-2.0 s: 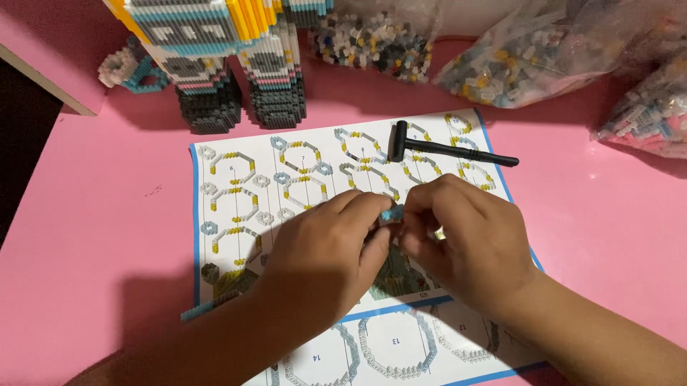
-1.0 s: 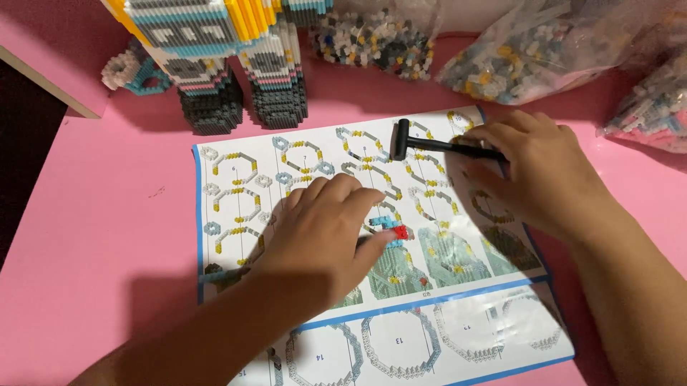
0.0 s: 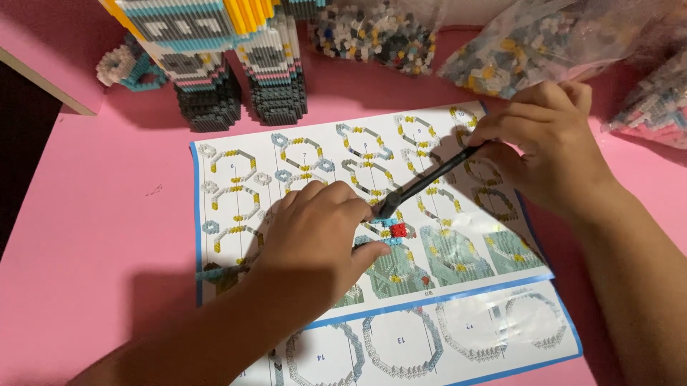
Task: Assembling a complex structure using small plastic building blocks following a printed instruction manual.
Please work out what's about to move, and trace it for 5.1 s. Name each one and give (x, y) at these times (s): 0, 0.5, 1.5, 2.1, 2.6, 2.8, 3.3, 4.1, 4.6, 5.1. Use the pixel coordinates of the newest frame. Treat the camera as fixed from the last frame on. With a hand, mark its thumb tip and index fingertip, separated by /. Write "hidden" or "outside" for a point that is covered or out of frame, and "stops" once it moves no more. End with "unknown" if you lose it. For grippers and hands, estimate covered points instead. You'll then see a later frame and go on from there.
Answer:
small black toy hammer: (429, 178) (431, 188) (420, 148) (420, 148) (419, 148) (419, 148) (422, 147) (445, 147) stops
blue, red, grey and yellow block assembly: (382, 228) (383, 232) (380, 245) (382, 243) (378, 247) (378, 247) (383, 260) (375, 290) (362, 261) (356, 252)
left hand: (385, 250)/(368, 215) (382, 251)/(369, 219) (383, 279)/(372, 232) (379, 275)/(375, 220) (373, 272)/(368, 234) (373, 270)/(368, 234) (379, 283)/(382, 250) (397, 331)/(401, 282) (369, 279)/(369, 259) (367, 274)/(352, 254)
right hand: (477, 143)/(472, 141) (477, 147)/(475, 143) (480, 151)/(464, 136) (478, 154)/(462, 138) (479, 154)/(463, 138) (479, 154)/(463, 137) (478, 153)/(462, 136) (479, 164)/(489, 144) (599, 60)/(588, 37) (539, 60)/(536, 57)

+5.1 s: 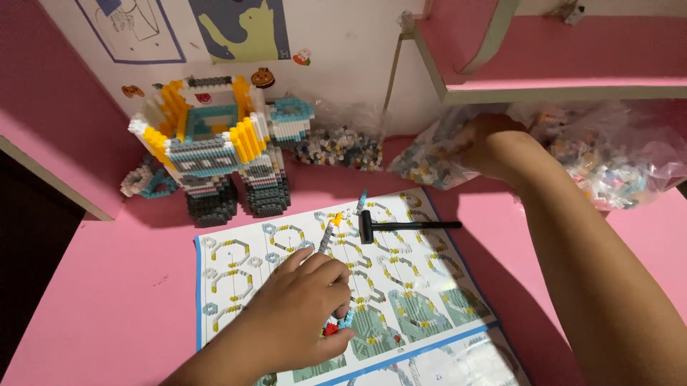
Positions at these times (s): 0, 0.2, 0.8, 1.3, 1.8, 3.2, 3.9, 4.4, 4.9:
blue, red, grey and yellow block assembly: (338, 318) (338, 318) (334, 314) (330, 308) (327, 311) (324, 306) (325, 304) (324, 300) (325, 297)
left hand: (349, 338)/(335, 320) (349, 333)/(333, 321) (343, 327)/(330, 317) (336, 315)/(321, 310) (342, 332)/(326, 318) (341, 327)/(327, 314) (341, 326)/(326, 313) (342, 316)/(329, 306) (342, 315)/(328, 304)
right hand: (454, 161)/(454, 157) (456, 161)/(465, 173) (458, 163)/(452, 168) (435, 225)/(425, 226) (391, 288)/(373, 277) (463, 149)/(461, 138) (447, 159)/(454, 163) (445, 160)/(454, 170) (407, 296)/(400, 292)

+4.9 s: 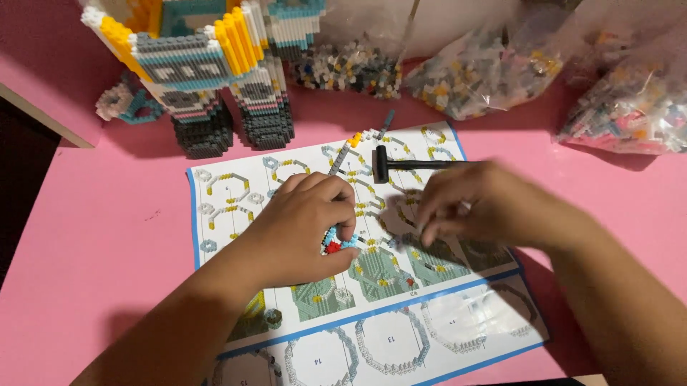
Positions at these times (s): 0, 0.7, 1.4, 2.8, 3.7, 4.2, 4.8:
blue, red, grey and yellow block assembly: (335, 237) (338, 238) (338, 239) (337, 241) (333, 214) stops
tiny grey brick: (394, 244) (394, 244) (394, 244) (401, 226) (326, 224) (324, 230) (317, 231)
left hand: (352, 256)/(337, 244) (353, 255)/(342, 244) (357, 259)/(344, 247) (343, 253)/(331, 242) (324, 267)/(318, 252) (326, 273)/(324, 258) (327, 272)/(319, 260)
right hand: (426, 239)/(419, 235) (392, 249)/(379, 235) (522, 75)/(519, 52) (417, 238)/(409, 230) (358, 241)/(349, 239) (358, 248)/(353, 246) (352, 249)/(348, 250)

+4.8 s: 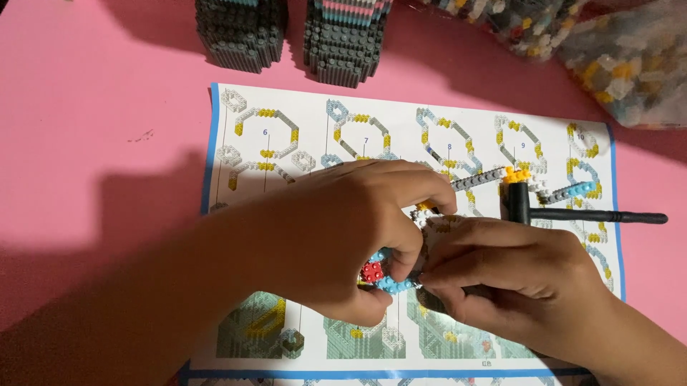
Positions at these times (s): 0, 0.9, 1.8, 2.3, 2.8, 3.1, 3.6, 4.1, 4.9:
small black toy hammer: (572, 216) (572, 216) (572, 216) (572, 216) (572, 216) (572, 216) (572, 216) (562, 209) (524, 272)
right hand: (432, 290)/(425, 287) (429, 290)/(425, 291) (427, 291)/(426, 293) (427, 291)/(423, 289) (430, 292)/(423, 292) (427, 291)/(421, 295) (430, 291)/(415, 281) (588, 247)/(627, 228) (558, 279)/(536, 265)

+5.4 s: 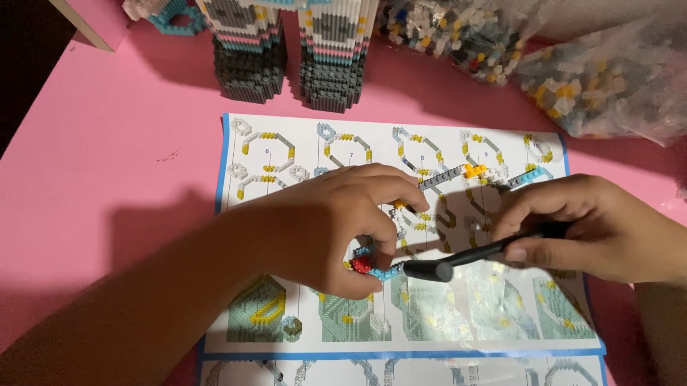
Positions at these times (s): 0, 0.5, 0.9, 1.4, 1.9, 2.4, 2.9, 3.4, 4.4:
small black toy hammer: (478, 253) (460, 258) (479, 253) (486, 250) (537, 248) (579, 241) stops
left hand: (375, 285)/(368, 273) (366, 285)/(365, 275) (377, 283)/(366, 274) (379, 279)/(377, 276) (375, 285)/(370, 274) (377, 287)/(369, 277) (372, 285)/(371, 275) (377, 291)/(371, 274) (364, 295)/(357, 278)
right hand: (509, 257)/(491, 254) (491, 266)/(481, 257) (492, 260)/(479, 251) (493, 259)/(480, 253) (524, 255)/(526, 242) outside (619, 107)/(629, 85) (628, 104)/(624, 73) (433, 281)/(423, 261)

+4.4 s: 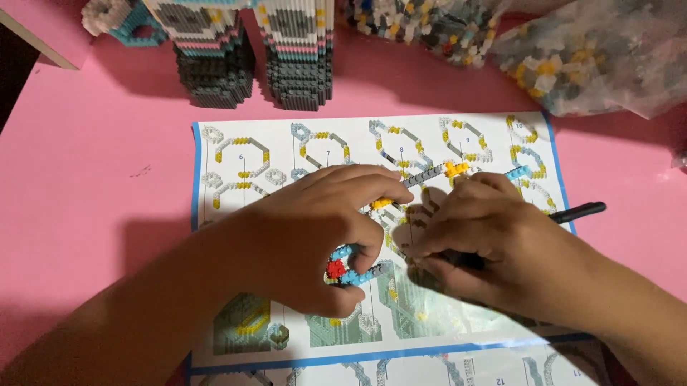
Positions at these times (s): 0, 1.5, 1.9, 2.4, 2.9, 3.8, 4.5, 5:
tiny white brick: (407, 250) (406, 261) (399, 269) (397, 271) (393, 269) (395, 268) hidden hidden
left hand: (347, 296)/(338, 279) (364, 287)/(366, 276) (366, 289)/(374, 272) stops
right hand: (416, 275)/(404, 255) (414, 275)/(411, 267) (411, 280)/(403, 272) (411, 282)/(401, 274) (407, 279)/(396, 273) (405, 277)/(406, 274) (402, 278)/(394, 269) (405, 278)/(395, 270)

